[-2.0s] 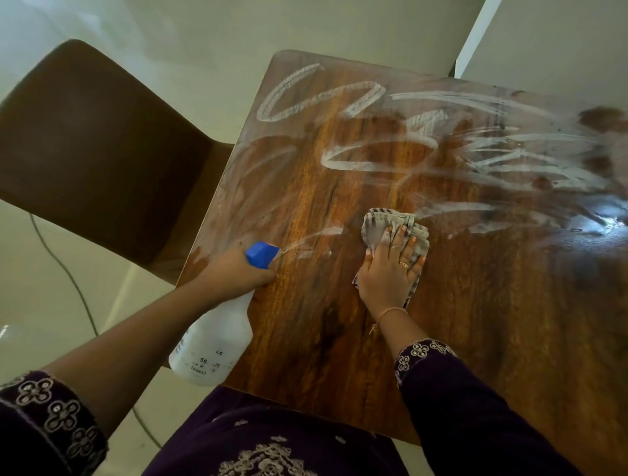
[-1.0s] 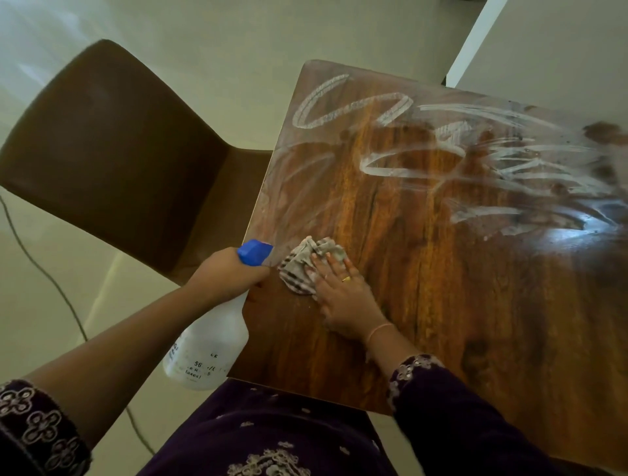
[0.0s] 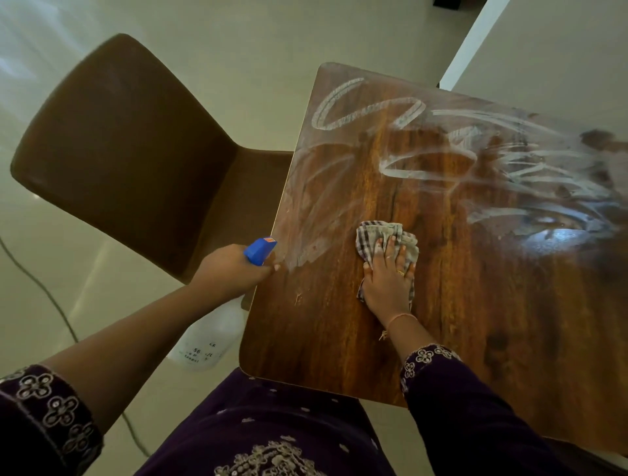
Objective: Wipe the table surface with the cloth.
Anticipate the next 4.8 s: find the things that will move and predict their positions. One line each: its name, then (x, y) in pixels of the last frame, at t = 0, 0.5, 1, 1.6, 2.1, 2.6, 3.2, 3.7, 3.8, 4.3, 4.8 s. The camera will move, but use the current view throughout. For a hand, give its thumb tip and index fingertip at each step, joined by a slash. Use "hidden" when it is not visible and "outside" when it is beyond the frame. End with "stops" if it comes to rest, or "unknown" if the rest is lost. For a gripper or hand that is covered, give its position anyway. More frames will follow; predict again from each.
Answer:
white spray bottle with blue nozzle: (218, 321) (204, 311) (218, 306) (220, 311) (216, 316) (212, 311) (201, 307) (208, 300) (212, 297) (224, 296) (239, 298)
checkered cloth: (387, 250) (375, 263) (372, 264) (364, 261) (328, 265) (324, 210) (286, 209) (273, 248) (281, 220) (373, 185) (354, 206)
left hand: (272, 263)/(252, 270) (266, 270)/(254, 271) (275, 262)/(262, 262) (276, 267)/(264, 268) (265, 262)/(257, 263) (259, 255)/(251, 254) (241, 245)/(234, 247) (245, 239)/(236, 240) (250, 237)/(241, 239) (263, 235)/(257, 236) (283, 241)/(274, 243)
right hand: (369, 265)/(380, 241) (356, 277)/(368, 253) (353, 279)/(366, 254) (345, 276)/(356, 250) (325, 296)/(318, 265) (320, 230)/(316, 208) (297, 231)/(281, 208) (275, 272)/(262, 252) (284, 242)/(272, 221) (362, 208)/(367, 189) (351, 234)/(351, 214)

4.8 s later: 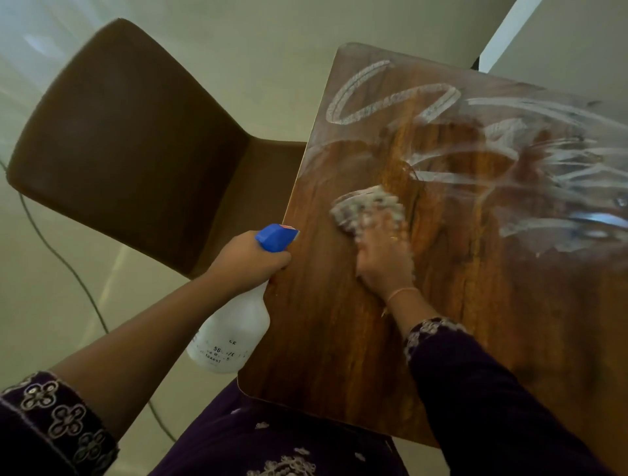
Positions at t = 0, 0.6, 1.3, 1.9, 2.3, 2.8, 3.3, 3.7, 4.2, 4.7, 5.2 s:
white spray bottle with blue nozzle: (237, 318) (273, 314) (426, 263) (429, 257) (389, 252) (370, 233) (337, 226) (340, 231) (353, 231) (411, 246) (460, 253)
checkered cloth: (368, 213) (367, 244) (552, 238) (567, 217) (445, 198) (527, 188) (395, 167) (545, 167) (444, 148) (541, 187) outside
left hand: (286, 256)/(276, 257) (327, 254)/(315, 254) (495, 225)/(466, 230) (479, 208)/(463, 211) (436, 199)/(417, 203) (429, 187)/(404, 191) (382, 169)/(372, 174) (382, 177)/(372, 180) (394, 177)/(385, 181) (455, 196)/(439, 202) (508, 204)/(490, 209)
right hand: (363, 245)/(365, 221) (364, 270)/(367, 239) (536, 257)/(545, 231) (545, 232)/(561, 212) (442, 226)/(439, 199) (508, 203)/(522, 185) (393, 191)/(387, 166) (523, 183)/(537, 171) (443, 166)/(440, 139) (522, 208)/(526, 189) outside

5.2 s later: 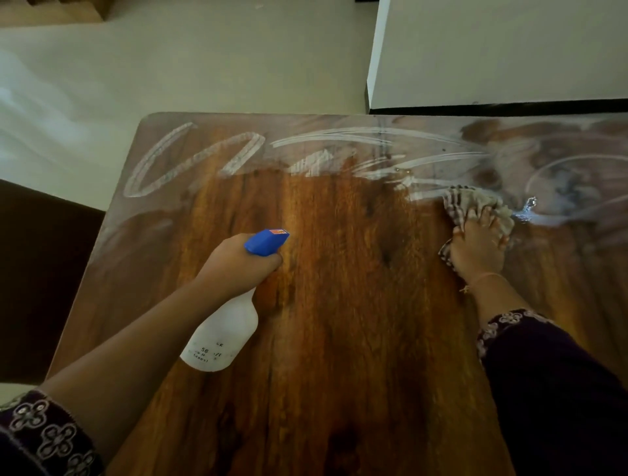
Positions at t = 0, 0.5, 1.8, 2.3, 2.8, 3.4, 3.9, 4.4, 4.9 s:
white spray bottle with blue nozzle: (231, 320) (192, 331) (10, 304) outside outside outside outside (6, 271) (56, 224)
checkered cloth: (477, 214) (416, 204) (199, 220) (192, 188) (149, 218) (134, 184) (120, 194) (119, 213) (207, 149)
left hand: (278, 253)/(268, 260) (238, 254)/(232, 263) (58, 234)/(50, 252) (60, 246)/(43, 260) (67, 248)/(52, 257) (48, 230)/(34, 239) (37, 213)/(39, 220) (51, 206)/(46, 213) (104, 164)/(97, 174)
right hand: (457, 231)/(469, 216) (405, 225)/(410, 210) (189, 241)/(196, 222) (181, 206)/(191, 185) (144, 239)/(144, 212) (133, 203)/(127, 180) (122, 214)/(112, 189) (131, 236)/(119, 214) (201, 167)/(207, 147)

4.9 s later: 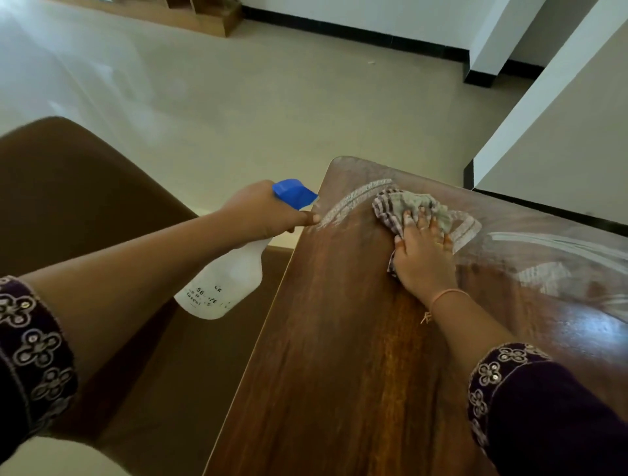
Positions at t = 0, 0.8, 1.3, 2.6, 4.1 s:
white spray bottle with blue nozzle: (232, 269) (235, 243) (252, 237) (235, 238) (280, 263)
checkered cloth: (411, 217) (420, 206) (393, 190) (343, 167) (447, 240)
left hand: (319, 213)/(293, 217) (312, 203)/(296, 211) (318, 189)/(314, 190) (302, 189)/(297, 191) (365, 224)/(351, 217)
right hand: (399, 237)/(406, 213) (402, 219)/(412, 198) (381, 205)/(381, 181) (333, 176)/(336, 152) (428, 258)/(438, 235)

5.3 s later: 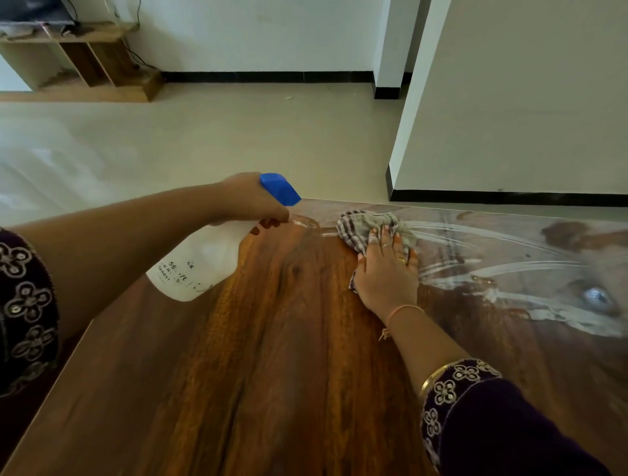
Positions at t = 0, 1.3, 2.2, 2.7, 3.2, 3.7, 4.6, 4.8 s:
white spray bottle with blue nozzle: (207, 250) (178, 238) (157, 259) (194, 270) (249, 291) (303, 334) (319, 357) (344, 354)
checkered cloth: (376, 237) (264, 219) (280, 206) (335, 215) (459, 244) (400, 258) (415, 283) (464, 284)
left hand: (285, 216)/(277, 218) (230, 198)/(228, 202) (220, 210)/(216, 216) (259, 218)/(256, 223) (319, 234)/(316, 238) (361, 258)/(349, 258) (377, 279)/(378, 265) (426, 279)/(405, 274)
right hand: (362, 255)/(373, 231) (250, 236)/(255, 214) (269, 219)/(272, 198) (326, 237)/(328, 212) (443, 261)/(451, 251) (390, 278)/(391, 250) (393, 303)/(401, 271) (446, 303)/(448, 272)

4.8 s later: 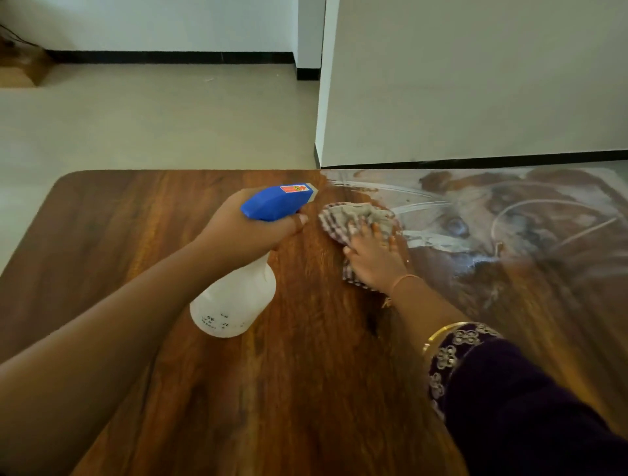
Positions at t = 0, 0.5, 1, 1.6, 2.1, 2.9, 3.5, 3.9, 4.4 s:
white spray bottle with blue nozzle: (241, 286) (349, 276) (362, 260) (331, 245) (314, 225) (279, 212) (264, 205) (258, 203) (244, 222)
checkered cloth: (359, 229) (465, 229) (465, 227) (418, 208) (457, 192) (418, 183) (358, 175) (378, 173) (321, 179)
left hand: (301, 212)/(289, 214) (408, 215)/(385, 221) (414, 207)/(402, 210) (370, 190)/(359, 196) (346, 167)/(337, 169) (332, 167)/(318, 172) (318, 173)/(312, 177) (309, 166)/(308, 169) (296, 175)/(292, 179)
right hand: (346, 246)/(347, 222) (451, 242)/(452, 223) (452, 244)/(453, 222) (404, 228)/(402, 208) (441, 210)/(439, 207) (399, 196)/(411, 179) (346, 189)/(347, 169) (372, 190)/(373, 172) (304, 187)/(298, 171)

